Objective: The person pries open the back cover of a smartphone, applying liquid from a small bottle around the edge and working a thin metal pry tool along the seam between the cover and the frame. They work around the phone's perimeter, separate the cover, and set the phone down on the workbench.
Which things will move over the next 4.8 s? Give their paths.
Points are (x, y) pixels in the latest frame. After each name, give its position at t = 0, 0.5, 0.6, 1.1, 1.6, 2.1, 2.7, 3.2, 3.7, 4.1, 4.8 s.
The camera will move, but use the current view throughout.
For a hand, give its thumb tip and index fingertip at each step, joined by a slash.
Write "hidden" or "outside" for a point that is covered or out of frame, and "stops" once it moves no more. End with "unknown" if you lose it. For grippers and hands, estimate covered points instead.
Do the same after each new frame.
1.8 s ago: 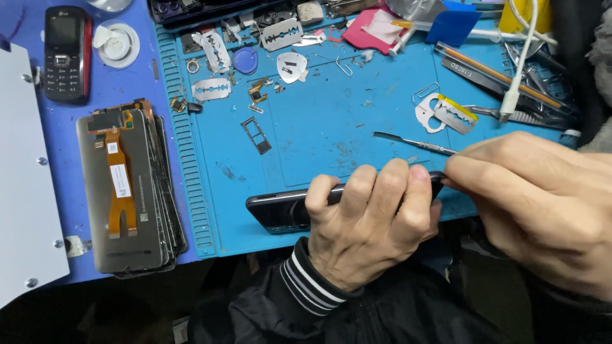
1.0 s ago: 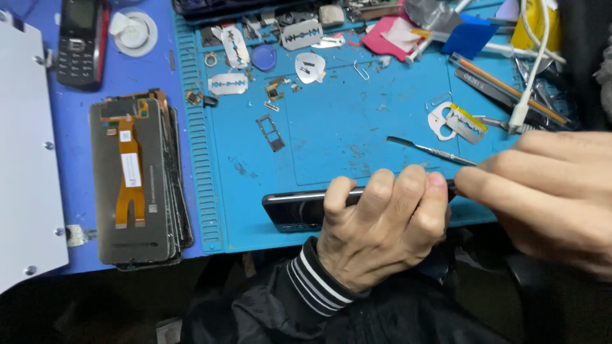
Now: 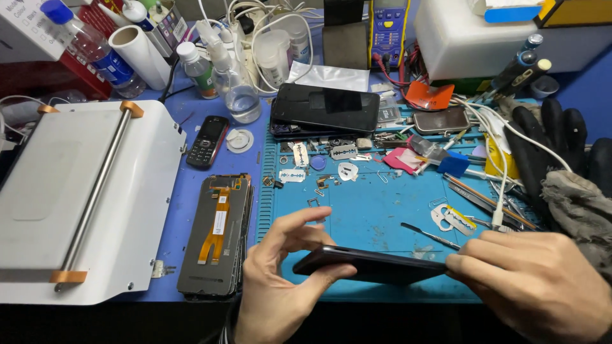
dark smartphone with glossy back cover: (371, 266) (365, 249) (365, 250) (364, 252) (372, 252) (391, 260) (391, 260) (383, 260) (366, 247) (365, 250) (363, 255)
left hand: (356, 265)/(334, 217) (331, 206)/(340, 229) (332, 208)/(337, 231) (334, 212)/(335, 235) (346, 212)/(337, 244) (374, 228)/(373, 251) (376, 229)/(355, 256) (361, 221)/(333, 255) (329, 205)/(315, 241) (338, 207)/(320, 239) (341, 230)/(350, 249)
right hand: (471, 273)/(452, 265) (463, 261)/(437, 256) (458, 268)/(436, 253) (447, 267)/(427, 254) (418, 245)/(407, 244) (402, 242)/(390, 238) (420, 255)/(410, 249) (448, 268)/(430, 259) (448, 263)/(436, 261) (425, 250)/(417, 254) (367, 225)/(364, 239)

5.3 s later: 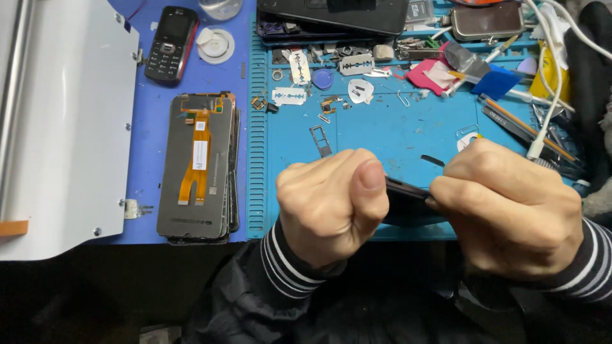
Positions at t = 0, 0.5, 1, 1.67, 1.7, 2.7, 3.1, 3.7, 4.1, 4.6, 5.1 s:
left hand: (369, 167)/(357, 200) (354, 160)/(359, 190) (334, 147)/(342, 182) (384, 170)/(368, 195) (379, 169)/(365, 194) (361, 163)/(355, 191) (339, 150)/(343, 187) (381, 160)/(373, 190) (366, 167)/(376, 189) (351, 174)/(363, 191) (319, 139)/(326, 180)
right hand: (443, 187)/(438, 193) (476, 208)/(463, 205) (482, 213)/(468, 199) (420, 177)/(405, 183) (415, 176)/(398, 182) (480, 207)/(468, 204) (491, 209)/(470, 199) (445, 186)/(422, 189) (454, 201)/(419, 193) (481, 218)/(465, 205) (486, 216)/(470, 211)

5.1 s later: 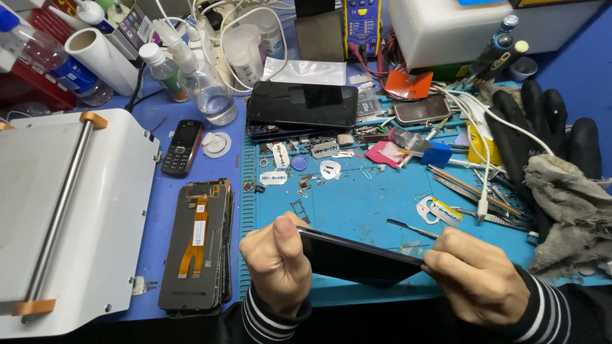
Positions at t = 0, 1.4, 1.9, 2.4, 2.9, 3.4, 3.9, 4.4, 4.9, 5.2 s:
flat black pry card: hidden hidden hidden (472, 280) (457, 276) (443, 271) (431, 267) hidden hidden hidden
left hand: (282, 222)/(297, 252) (274, 219)/(300, 254) (279, 219)/(300, 253) (280, 220)/(302, 253) (279, 222)/(304, 250) (279, 224)/(302, 250) (281, 223)/(299, 250) (284, 224)/(301, 247) (285, 216)/(301, 239) (281, 217)/(294, 244)
right hand: (435, 271)/(425, 268) (428, 256)/(426, 258) (428, 260)/(426, 259) (434, 262)/(432, 266) (436, 263)/(433, 268) (444, 268)/(428, 260) (432, 266)/(433, 262) (442, 263)/(433, 262) (445, 258)/(431, 265) (434, 252)/(418, 263)

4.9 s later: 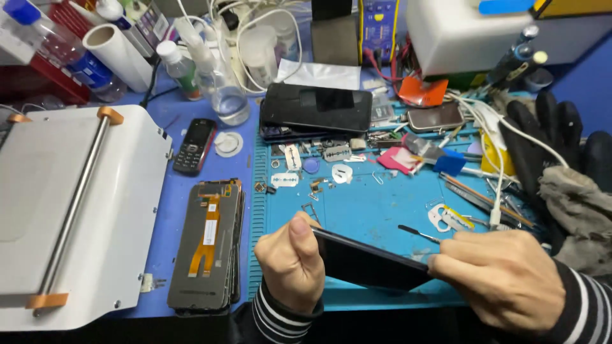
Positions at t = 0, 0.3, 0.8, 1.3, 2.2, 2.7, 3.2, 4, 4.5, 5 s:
dark smartphone with glossy back cover: (366, 262) (361, 262) (360, 263) (357, 261) (357, 264) (357, 263) (351, 265) (330, 265) (325, 266) (359, 261)
left hand: (297, 222)/(311, 245) (293, 224)/(303, 249) (292, 226)/(302, 255) (296, 222)/(306, 250) (291, 227)/(303, 244) (291, 226)/(305, 242) (291, 230)/(307, 245) (288, 232)/(299, 253) (288, 239)/(307, 250) (294, 232)/(312, 242)
right hand: (460, 271)/(444, 277) (449, 265)/(431, 275) (434, 254)/(416, 270) (400, 250)/(400, 263) (442, 275)/(431, 268) (433, 262)/(431, 264) (410, 253)/(399, 259) (352, 241)/(350, 251) (327, 229)/(331, 246) (433, 263)/(424, 263)

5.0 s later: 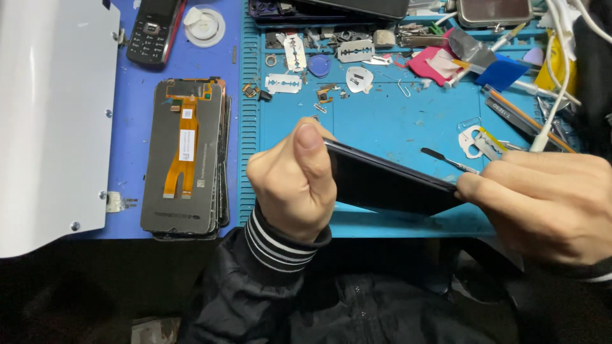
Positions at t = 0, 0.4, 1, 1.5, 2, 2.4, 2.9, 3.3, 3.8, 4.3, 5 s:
dark smartphone with glossy back cover: (385, 181) (383, 185) (390, 171) (389, 168) (405, 167) (404, 169) (408, 173) (412, 170) (396, 167) (399, 176) (410, 155)
thin metal pry tool: (471, 170) (471, 170) (471, 170) (471, 170) (471, 170) (471, 170) (471, 170) (471, 170) (471, 170) (519, 162) (593, 141)
flat black pry card: hidden hidden hidden hidden (595, 224) (598, 135) (582, 137) stops
left hand: (305, 135)/(324, 153) (374, 212)/(344, 136) (397, 179)/(396, 150) (400, 148)/(407, 158) (414, 156)/(410, 164) (468, 194)/(408, 168) (469, 191)/(418, 160) (487, 192)/(427, 161) (459, 196)/(435, 153) (466, 191)/(436, 166) (480, 160)/(441, 159)
right hand: (478, 187)/(461, 187) (476, 170)/(462, 173) (459, 176)/(467, 157) (470, 184)/(464, 154) (554, 155)/(535, 159) (607, 114)/(602, 89) (505, 196)/(493, 159) (468, 192)/(483, 167) (493, 183)/(523, 144) (530, 185)/(513, 158) (571, 149)/(513, 154)

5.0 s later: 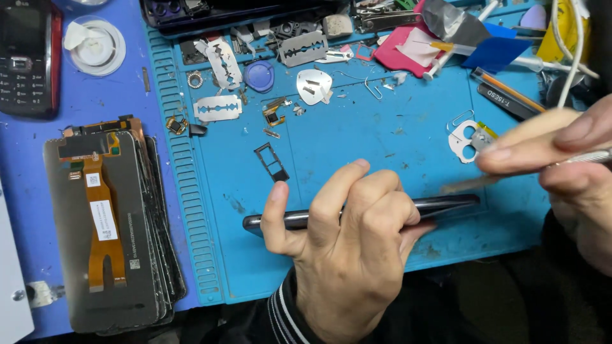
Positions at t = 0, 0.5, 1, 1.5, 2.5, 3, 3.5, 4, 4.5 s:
dark smartphone with glossy back cover: (361, 214) (366, 211) (376, 213) (375, 214) (370, 197) (378, 200) (383, 200) (385, 199) (384, 204)
thin metal pry tool: (583, 158) (597, 164) outside outside outside outside outside outside (599, 191)
left hand: (439, 228)/(400, 209) (448, 217)/(405, 206) (481, 230)/(458, 190) (487, 229)/(455, 201) (466, 208)/(456, 197) (481, 216)/(459, 200) (447, 207)/(456, 211) (447, 211)/(461, 219) (457, 223)/(456, 231)
right hand: (558, 158)/(493, 158) (534, 179)/(544, 173) (516, 164)/(545, 142) (528, 161)/(560, 146) (552, 178)/(558, 165) (528, 192)/(549, 181) (503, 199)/(531, 192) (507, 208)/(540, 200) (499, 208)/(527, 202)

